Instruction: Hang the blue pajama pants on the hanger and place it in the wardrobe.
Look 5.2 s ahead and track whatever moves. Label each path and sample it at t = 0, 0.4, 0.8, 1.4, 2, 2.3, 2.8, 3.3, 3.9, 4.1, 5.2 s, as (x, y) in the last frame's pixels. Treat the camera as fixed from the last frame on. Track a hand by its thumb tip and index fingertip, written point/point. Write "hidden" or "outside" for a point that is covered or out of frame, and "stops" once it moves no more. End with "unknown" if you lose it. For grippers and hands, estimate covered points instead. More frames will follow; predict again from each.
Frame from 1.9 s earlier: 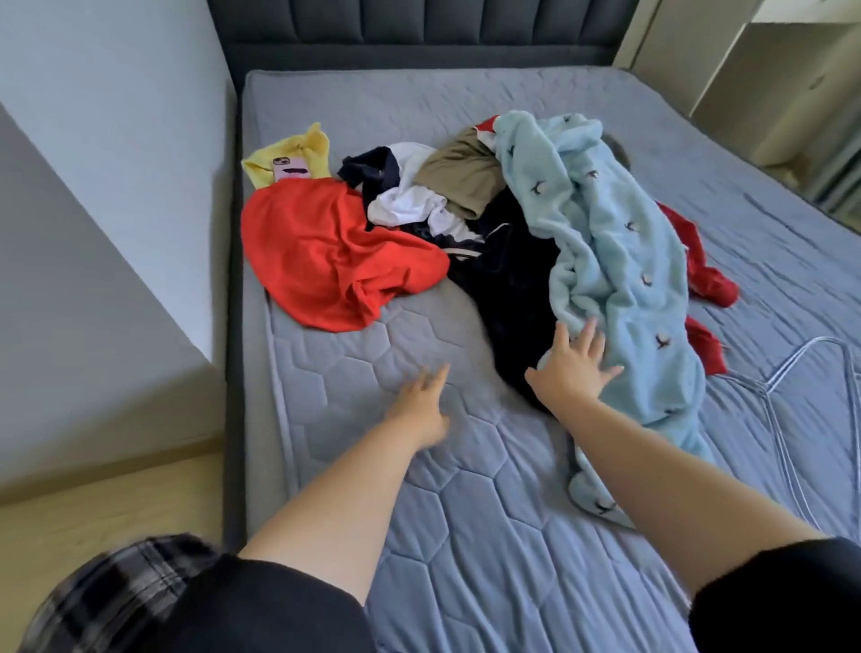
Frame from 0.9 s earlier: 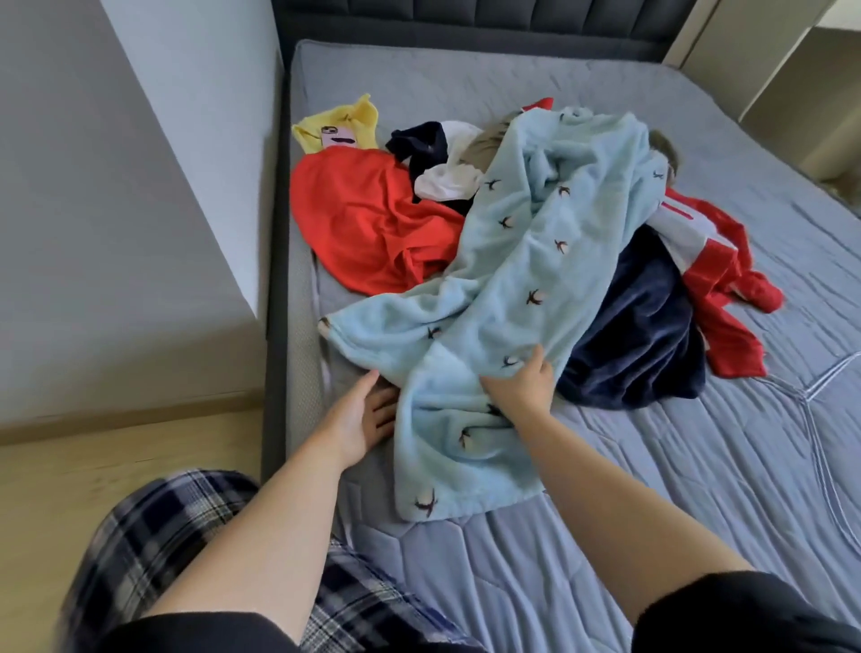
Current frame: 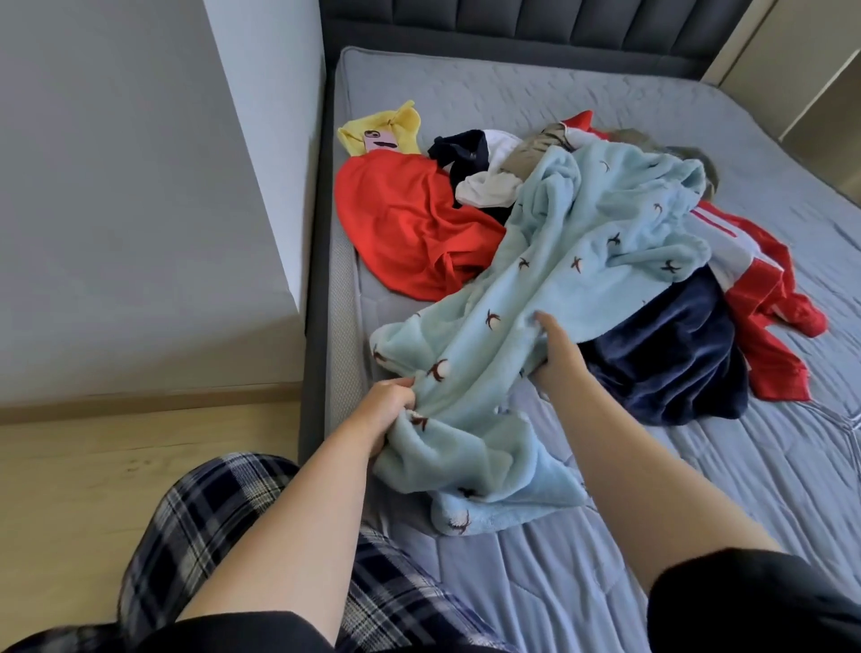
light blue pajama pants: (511, 316) (453, 341) (455, 357) (415, 348) (386, 360) (375, 376) (378, 361) (376, 362) (337, 376) (207, 315) outside
left hand: (408, 409)/(439, 391) (344, 341)/(355, 338) (398, 351)/(401, 343) (293, 317)/(319, 309) (414, 368)/(396, 331) (331, 343)/(339, 364) (356, 344)/(354, 330) (353, 343)/(336, 360) (87, 109)/(100, 114) outside unknown
right hand: (526, 310)/(527, 326) (438, 405)/(444, 398) (527, 308)/(576, 313) (355, 409)/(356, 397) (424, 370)/(443, 347) (409, 351)/(401, 321) (396, 342)/(390, 342) (390, 339)/(394, 340) (288, 136)/(270, 131) outside unknown

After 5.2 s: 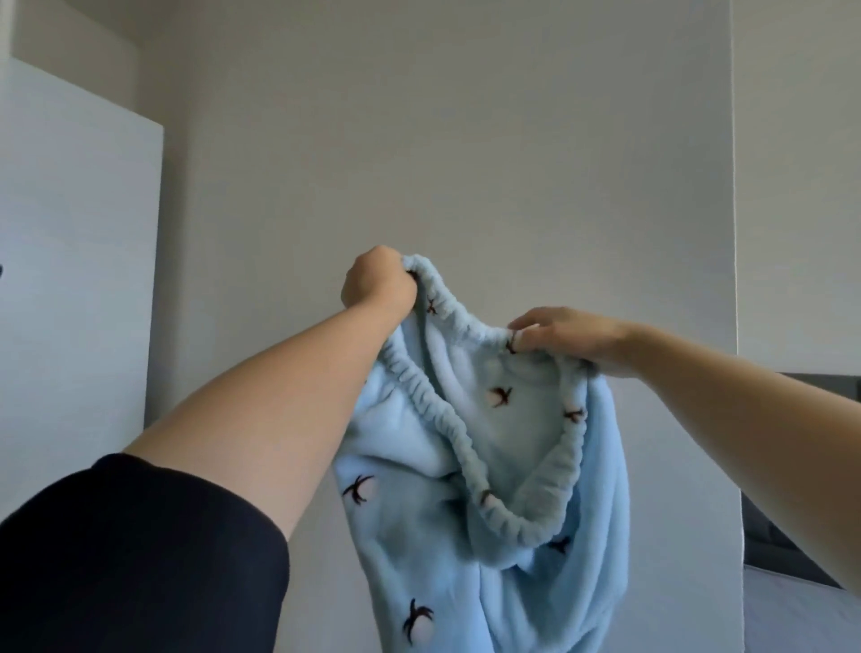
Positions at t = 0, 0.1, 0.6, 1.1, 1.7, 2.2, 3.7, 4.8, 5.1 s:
light blue pajama pants: (478, 525) (473, 520) (389, 465) (314, 516) (404, 537) (587, 495) outside outside outside
left hand: (392, 273)/(396, 279) (404, 267)/(410, 274) (259, 254)/(254, 237) (162, 315)/(165, 312) (279, 346)/(282, 349) (410, 228)/(410, 224) outside unknown
right hand: (507, 342)/(507, 339) (462, 360)/(472, 345) (507, 275)/(503, 279) (478, 324)/(472, 316) (542, 333)/(536, 341) (850, 183)/(816, 171) unknown

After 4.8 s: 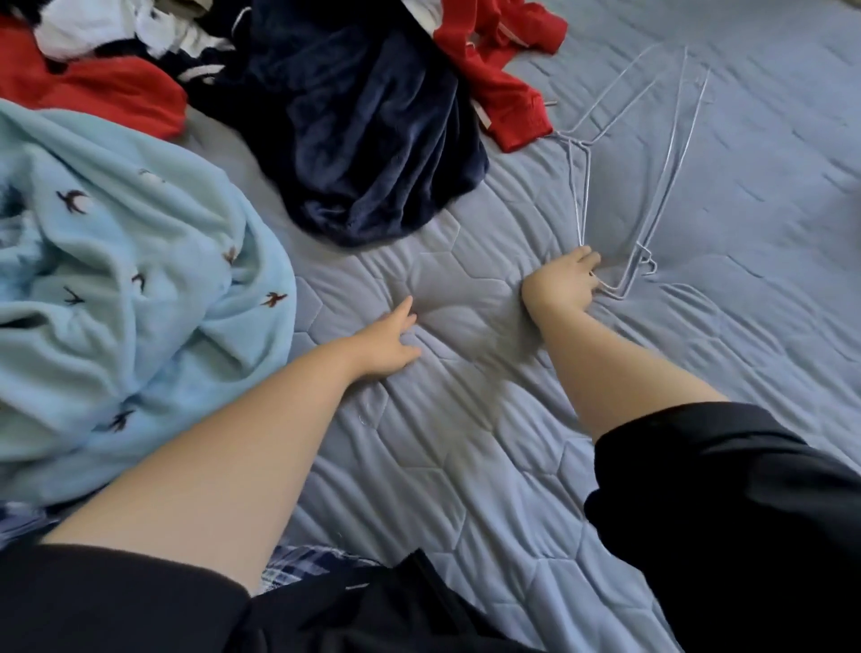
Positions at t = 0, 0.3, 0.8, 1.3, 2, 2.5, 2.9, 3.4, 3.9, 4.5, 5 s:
light blue pajama pants: (121, 303) (121, 303) (121, 303) (121, 303) (121, 303) (121, 303) (121, 303) (143, 320) (128, 328) (80, 340) (71, 338)
white wire hanger: (626, 168) (605, 198) (466, 228) (190, 105) (7, 251) outside outside outside outside outside outside
white wire hanger: (643, 178) (626, 204) (547, 232) (517, 239) stops
left hand: (417, 354)/(407, 298) (400, 356)/(391, 303) (303, 359)/(314, 335) (65, 258)/(80, 243) (52, 283)/(86, 273) (34, 278)/(34, 266) outside outside outside outside outside
right hand: (559, 274)/(594, 252) (518, 269)/(519, 259) (358, 272)/(349, 280) (231, 231)/(215, 229) (275, 296)/(253, 296) (261, 306)/(229, 287) (101, 166)/(107, 161) (43, 96)/(28, 122) outside/(16, 126) outside outside

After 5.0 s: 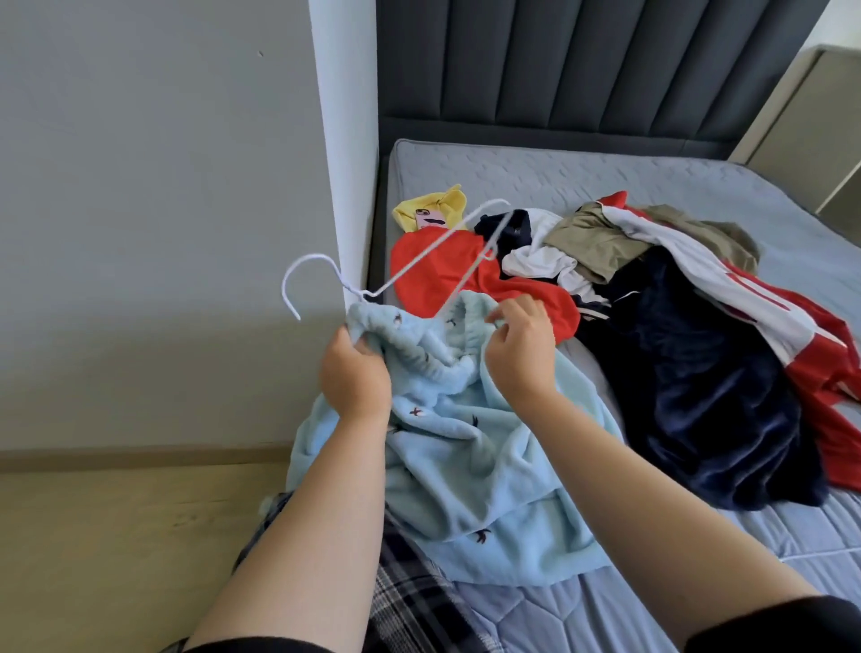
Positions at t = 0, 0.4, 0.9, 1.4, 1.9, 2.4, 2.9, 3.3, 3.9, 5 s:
light blue pajama pants: (457, 444) (451, 448) (466, 453) (483, 452) (482, 449) (481, 449) (469, 462) (454, 455) outside hidden
white wire hanger: (401, 307) (396, 313) (420, 325) (429, 340) (428, 345) (427, 353) (423, 356) (382, 309) hidden hidden
left hand: (361, 333)/(360, 333) (357, 350)/(362, 344) (369, 364)/(375, 351) (372, 367)/(375, 356) (377, 367)/(378, 369) (377, 370)/(382, 375) (380, 373)/(389, 372) (357, 311)/(360, 328) unknown
right hand: (511, 329)/(492, 319) (448, 341)/(445, 338) (545, 315)/(559, 310) (574, 286)/(576, 294) (580, 282)/(577, 293) (491, 268)/(483, 267) (440, 343)/(467, 359) (420, 300)/(428, 308) unknown

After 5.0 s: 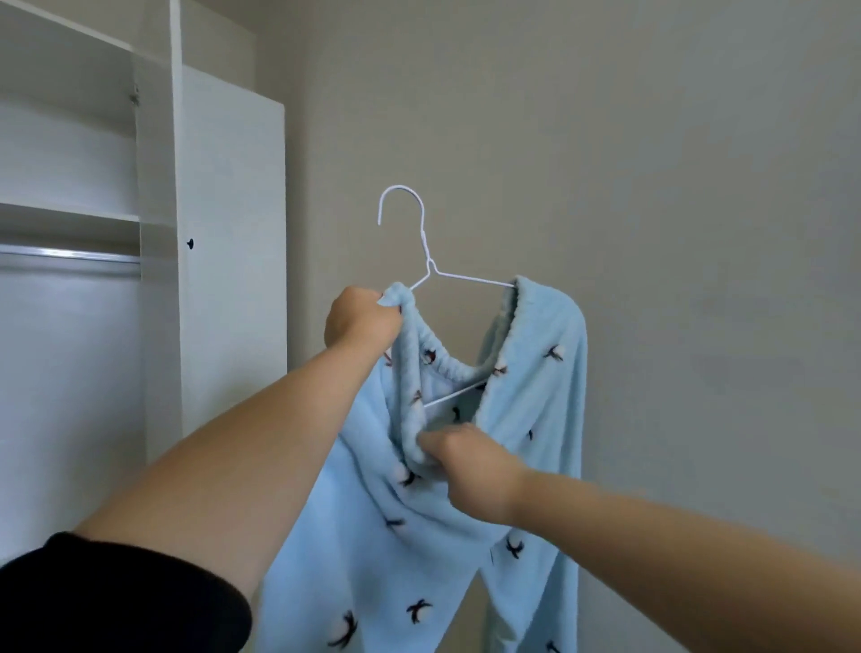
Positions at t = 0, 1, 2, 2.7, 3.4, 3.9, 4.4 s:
light blue pajama pants: (437, 498) (462, 550) (491, 554) (552, 549) (560, 600) (576, 612) (533, 597)
white wire hanger: (435, 316) (455, 356) (493, 380) (536, 385) (557, 414) (563, 430) (520, 407)
left hand: (386, 304)/(386, 321) (404, 355)/(389, 364) (441, 372)/(431, 389) (495, 427)/(494, 430) (486, 405)/(489, 391) (478, 439)/(447, 450) (474, 386)/(462, 403)
right hand: (457, 467)/(446, 468) (633, 376)/(628, 382) (541, 378)/(557, 384) (619, 366)/(613, 367) (591, 382)/(608, 400) (617, 398)/(616, 407) (604, 375)/(598, 386)

